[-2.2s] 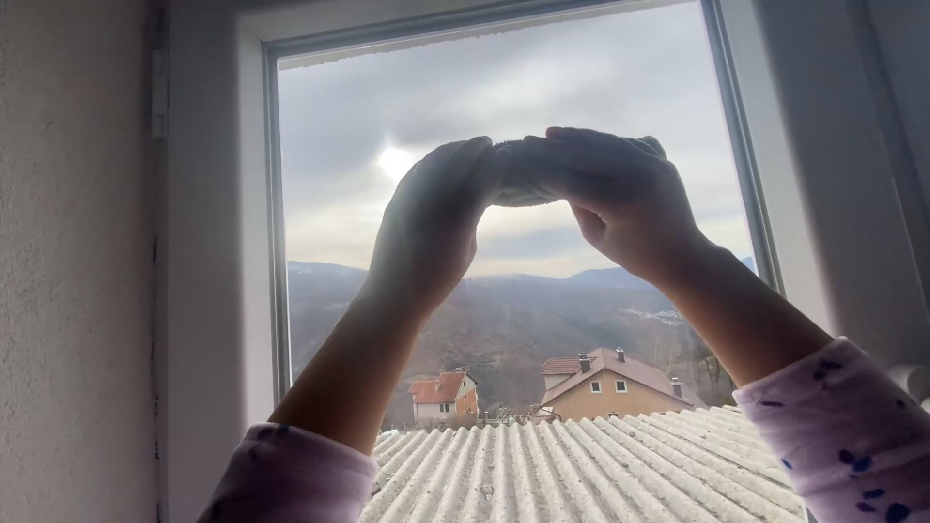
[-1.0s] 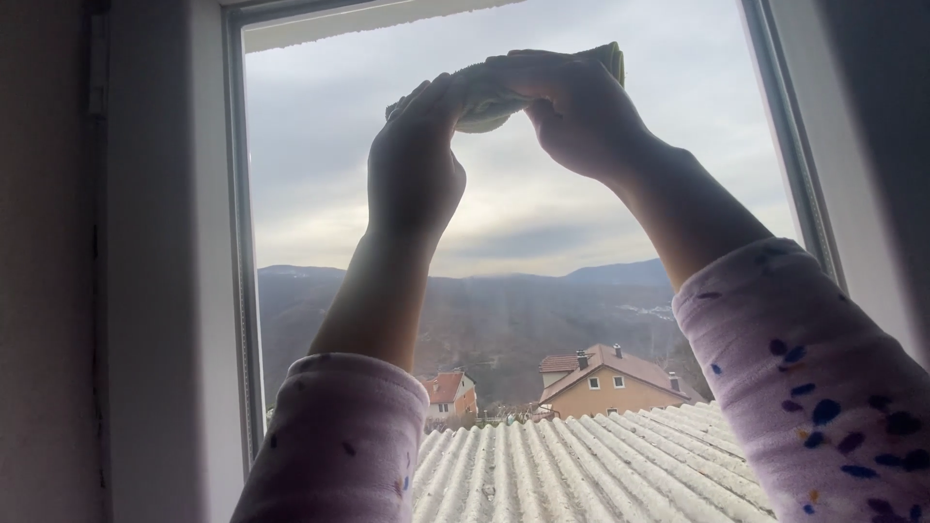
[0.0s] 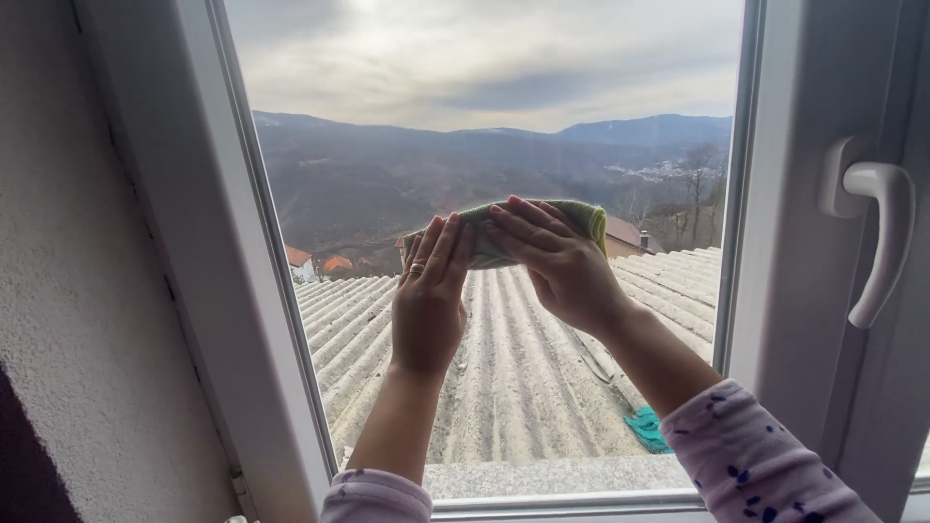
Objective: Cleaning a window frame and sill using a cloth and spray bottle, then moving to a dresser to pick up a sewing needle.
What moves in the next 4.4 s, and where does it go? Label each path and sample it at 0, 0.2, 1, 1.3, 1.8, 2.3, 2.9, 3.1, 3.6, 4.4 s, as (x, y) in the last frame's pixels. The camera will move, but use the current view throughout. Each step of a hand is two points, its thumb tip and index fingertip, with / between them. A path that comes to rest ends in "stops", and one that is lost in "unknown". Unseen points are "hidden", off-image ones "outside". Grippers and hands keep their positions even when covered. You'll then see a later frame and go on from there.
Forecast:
light green cleaning cloth: (497, 235) (502, 292) (507, 437) (508, 484) (528, 515) outside (739, 438) (718, 294) outside outside
left hand: (449, 274)/(471, 228) (454, 330)/(478, 285) (475, 470)/(488, 428) outside/(490, 475) outside/(508, 509) outside (643, 401)/(687, 367) (668, 265)/(700, 213) outside outside
right hand: (516, 250)/(487, 237) (524, 311)/(493, 297) (538, 464)/(504, 439) (537, 520)/(504, 488) outside/(521, 519) outside (718, 462)/(716, 342) (692, 307)/(722, 224) outside outside

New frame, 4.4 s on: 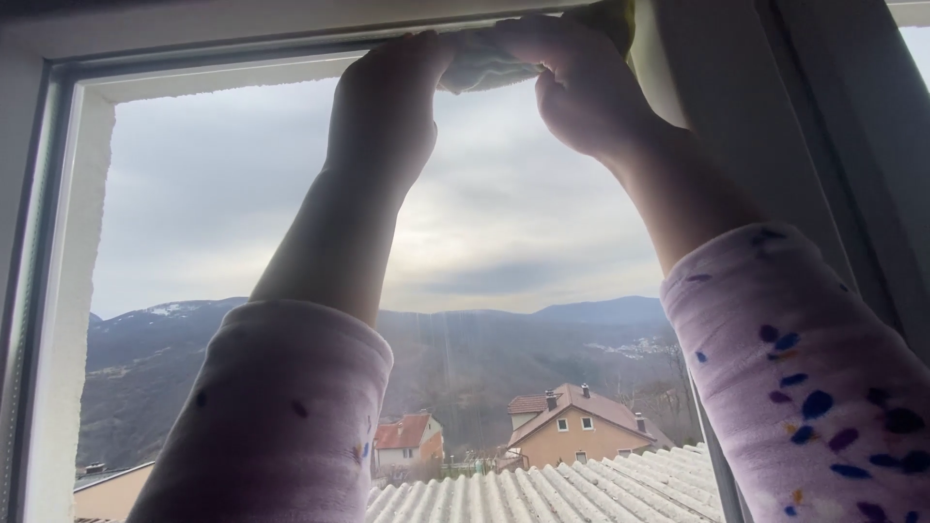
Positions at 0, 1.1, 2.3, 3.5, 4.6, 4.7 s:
light green cleaning cloth: (494, 58) (517, 427) outside outside outside outside
left hand: (397, 103)/(443, 76) (447, 463)/(475, 417) outside outside outside outside
right hand: (560, 78)/(476, 36) (585, 461)/(517, 422) outside outside unknown

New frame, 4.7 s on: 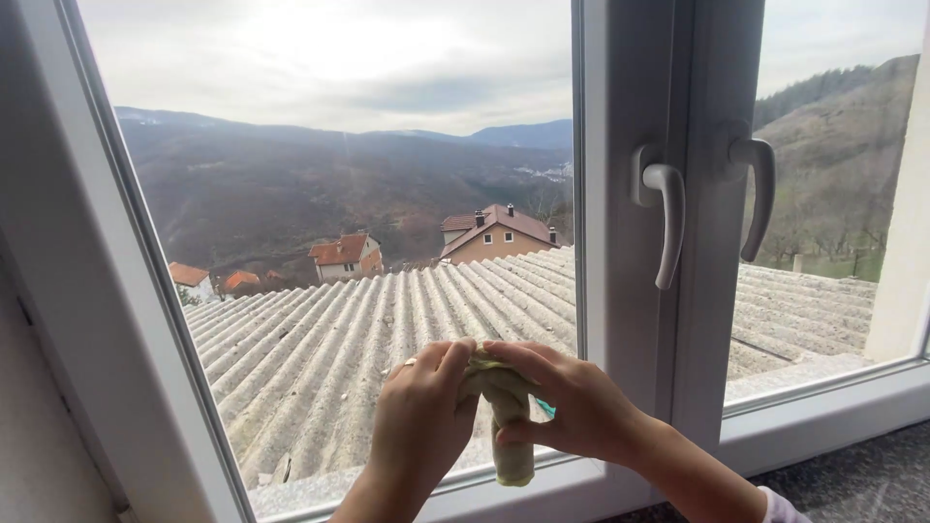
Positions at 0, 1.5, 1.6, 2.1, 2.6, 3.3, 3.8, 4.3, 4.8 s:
light green cleaning cloth: (503, 395) outside outside outside (514, 23) (524, 255) (532, 344) (545, 449) (548, 492)
left hand: (463, 388)/(470, 352) outside outside outside (489, 64)/(501, 27) (497, 280)/(515, 255) (508, 371)/(527, 347) (523, 486)/(544, 448) outside/(547, 493)
right hand: (502, 438)/(489, 351) outside outside outside (564, 24)/outside (562, 275)/(549, 245) (566, 359)/(551, 331) (578, 465)/(567, 441) (592, 510)/(570, 477)

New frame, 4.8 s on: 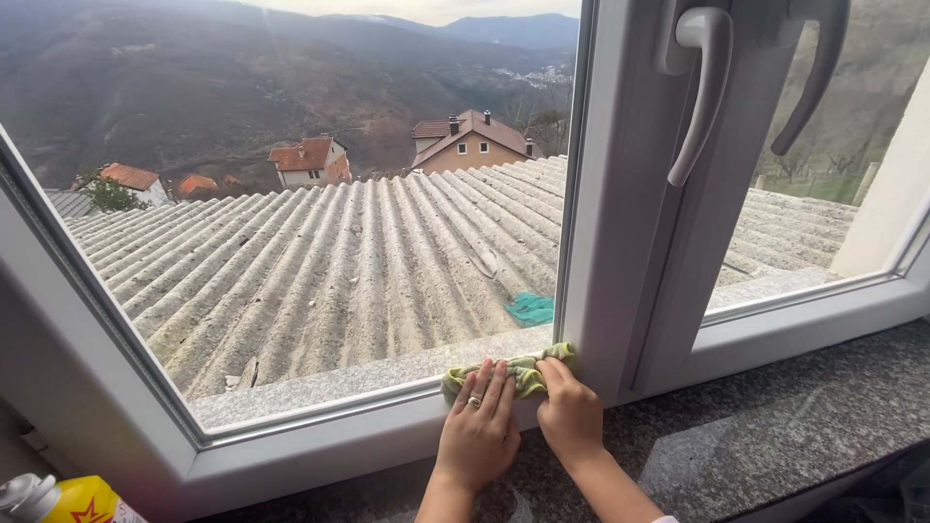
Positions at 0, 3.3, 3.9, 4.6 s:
light green cleaning cloth: (516, 376) (225, 32) outside (510, 106)
right hand: (556, 392)/(538, 362) (220, 57)/outside outside (527, 111)/(524, 49)

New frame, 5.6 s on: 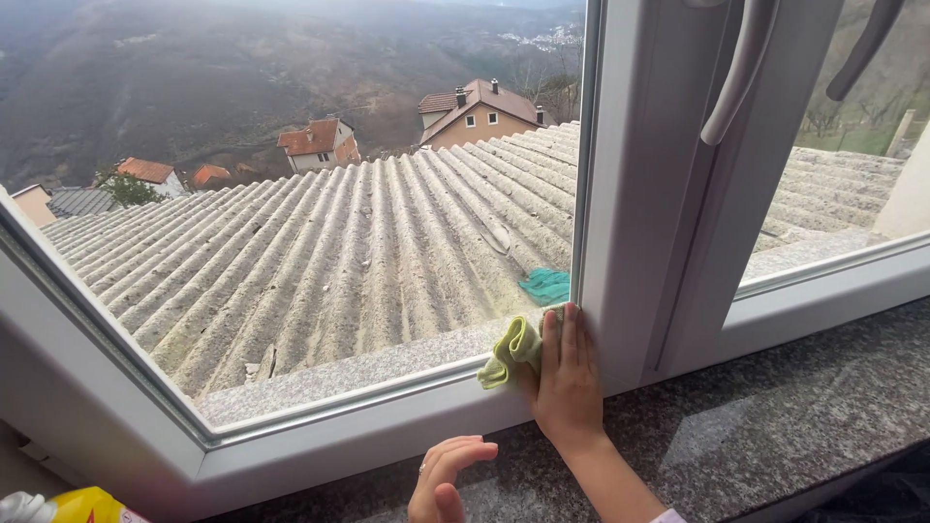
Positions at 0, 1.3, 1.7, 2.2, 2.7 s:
light green cleaning cloth: (516, 353) (227, 501) (208, 508) (353, 455) (276, 488)
left hand: (439, 483)/(494, 457) outside outside outside outside
right hand: (517, 362)/(550, 316) (257, 489)/(244, 447) (214, 494)/(204, 467) (358, 456)/(348, 423) (292, 478)/(278, 445)

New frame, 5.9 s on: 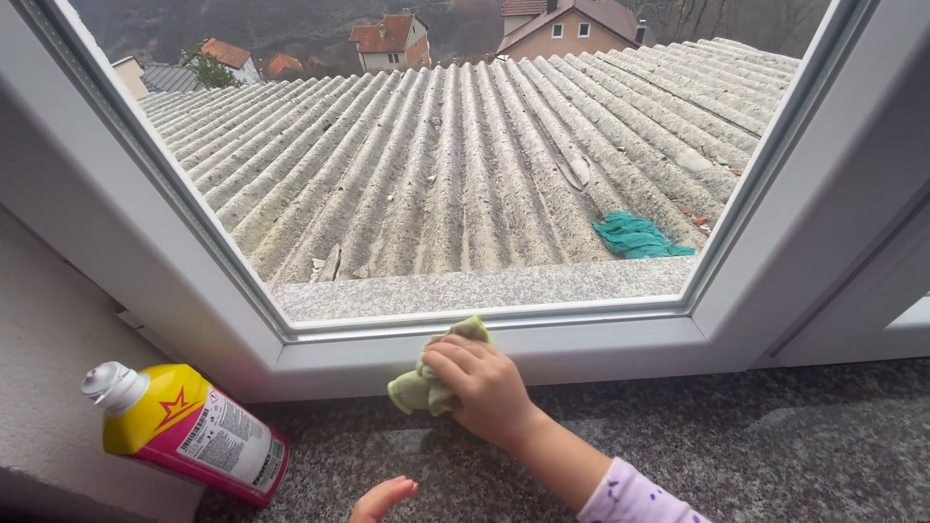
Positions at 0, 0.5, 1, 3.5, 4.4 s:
light green cleaning cloth: (429, 378) (681, 401) (719, 292) (301, 402) (123, 273)
pink and yellow cleaner bottle: (196, 433) (196, 433) (196, 433) (196, 433) (151, 486)
left hand: (414, 522)/(411, 486) (433, 480)/(485, 456) (483, 439)/(523, 427) outside/(250, 509) (244, 484)/(164, 501)
right hand: (434, 382)/(426, 359) (703, 415)/(689, 371) (686, 276)/(808, 253) (301, 377)/(290, 359) (165, 260)/(129, 212)

